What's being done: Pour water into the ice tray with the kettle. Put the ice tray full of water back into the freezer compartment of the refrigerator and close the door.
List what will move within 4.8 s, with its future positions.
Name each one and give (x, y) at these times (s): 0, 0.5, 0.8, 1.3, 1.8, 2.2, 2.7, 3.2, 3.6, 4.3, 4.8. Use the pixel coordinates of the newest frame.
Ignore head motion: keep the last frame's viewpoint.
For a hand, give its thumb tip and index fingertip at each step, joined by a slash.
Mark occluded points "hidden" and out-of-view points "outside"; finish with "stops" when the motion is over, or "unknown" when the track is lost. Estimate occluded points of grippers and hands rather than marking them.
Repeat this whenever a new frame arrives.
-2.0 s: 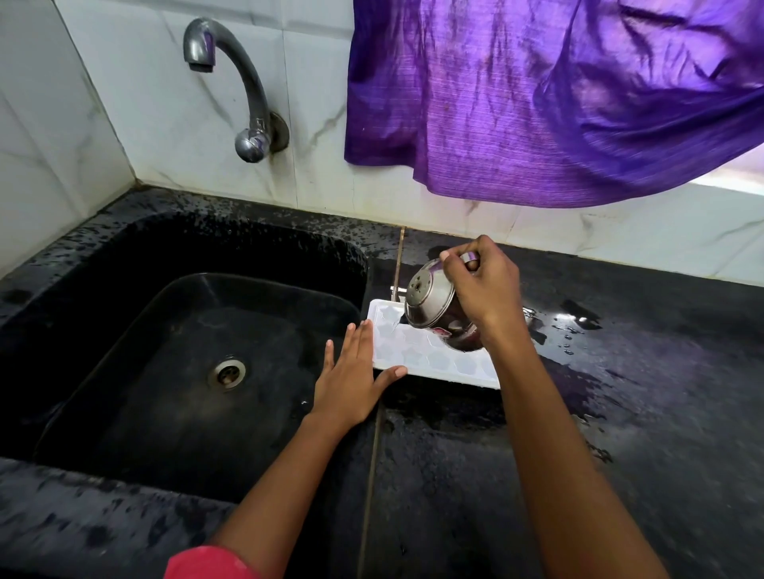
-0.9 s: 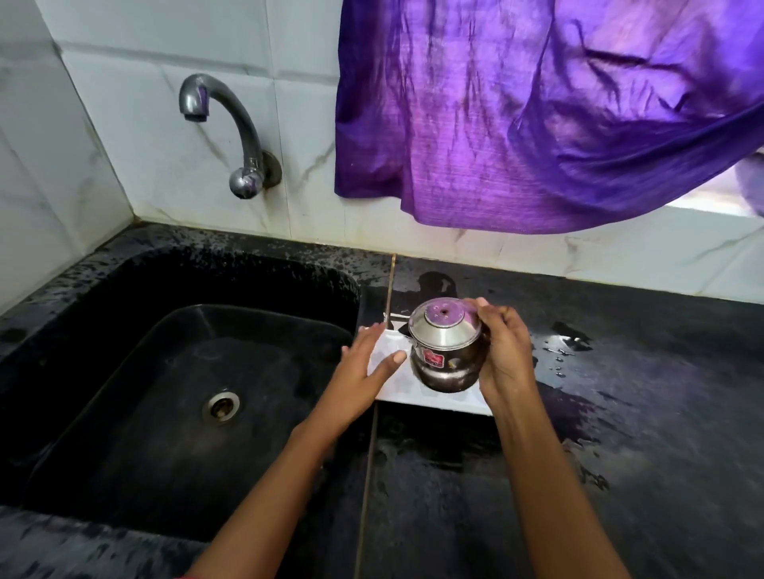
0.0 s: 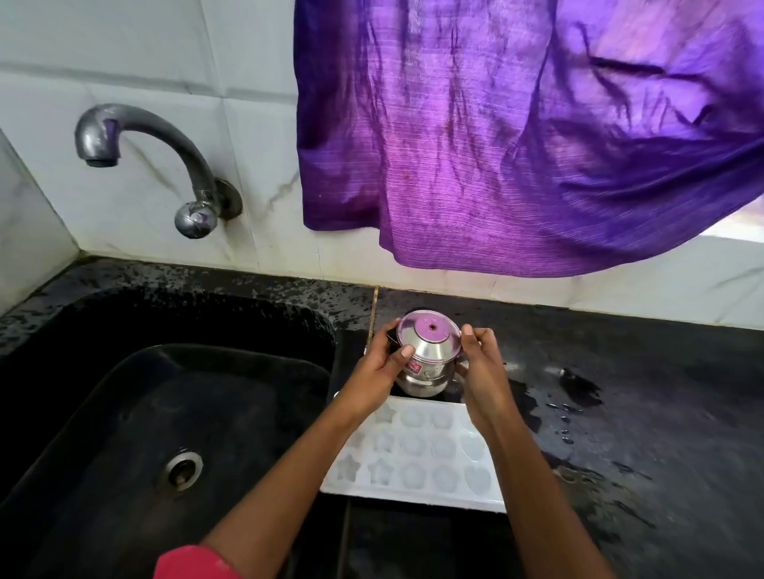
white ice tray: (413, 451) (413, 451) (413, 451) (428, 447) (420, 443) (420, 439) (419, 456) (356, 494) (250, 566) outside outside
left hand: (413, 346)/(409, 318) (411, 338)/(409, 314) (410, 338)/(403, 316) (391, 438)/(341, 367) (379, 507)/(332, 401) (374, 488)/(335, 400) (368, 512)/(327, 420) outside/(218, 480) outside outside unknown
right hand: (464, 326)/(456, 340) (456, 321)/(449, 333) (455, 321)/(456, 323) (457, 427)/(496, 381) (458, 521)/(519, 415) (455, 509)/(513, 415) (457, 530)/(517, 425) outside/(461, 447) outside/(367, 490) outside outside

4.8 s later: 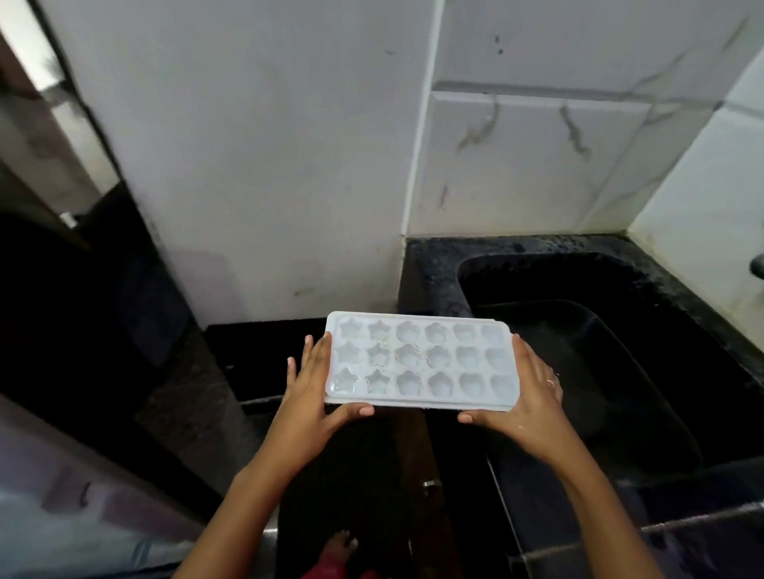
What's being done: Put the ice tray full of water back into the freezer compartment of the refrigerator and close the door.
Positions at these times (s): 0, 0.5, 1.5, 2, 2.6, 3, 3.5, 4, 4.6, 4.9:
white ice tray: (421, 361) (289, 428) outside outside outside hidden hidden hidden hidden hidden
left hand: (376, 406)/(333, 324) (244, 532)/(148, 445) outside unknown
right hand: (450, 422)/(490, 332) (341, 479)/(357, 353) outside outside outside outside unknown

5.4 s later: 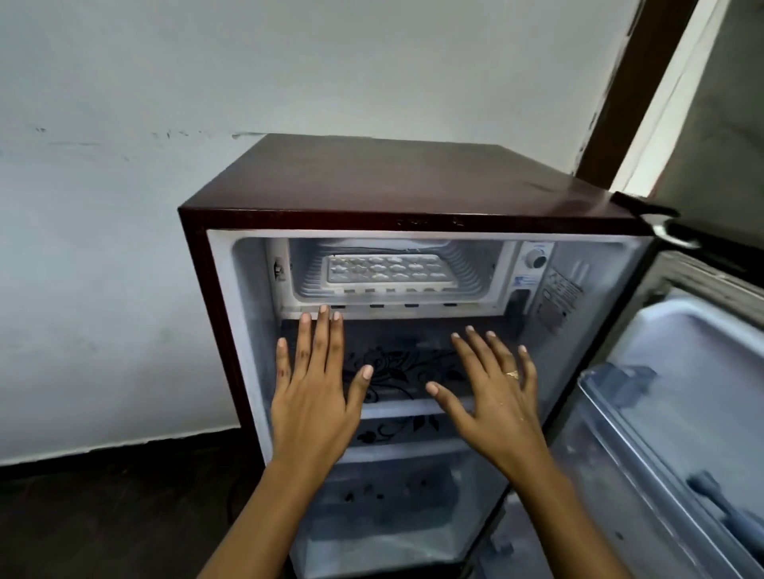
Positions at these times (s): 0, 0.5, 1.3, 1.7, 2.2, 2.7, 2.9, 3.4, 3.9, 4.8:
maroon refrigerator door: (663, 442) (663, 442) (663, 442) outside outside outside outside outside (450, 497) (448, 421)
left hand: (368, 365)/(330, 307) outside/(376, 496) unknown
right hand: (432, 383)/(451, 329) outside/(602, 507) unknown

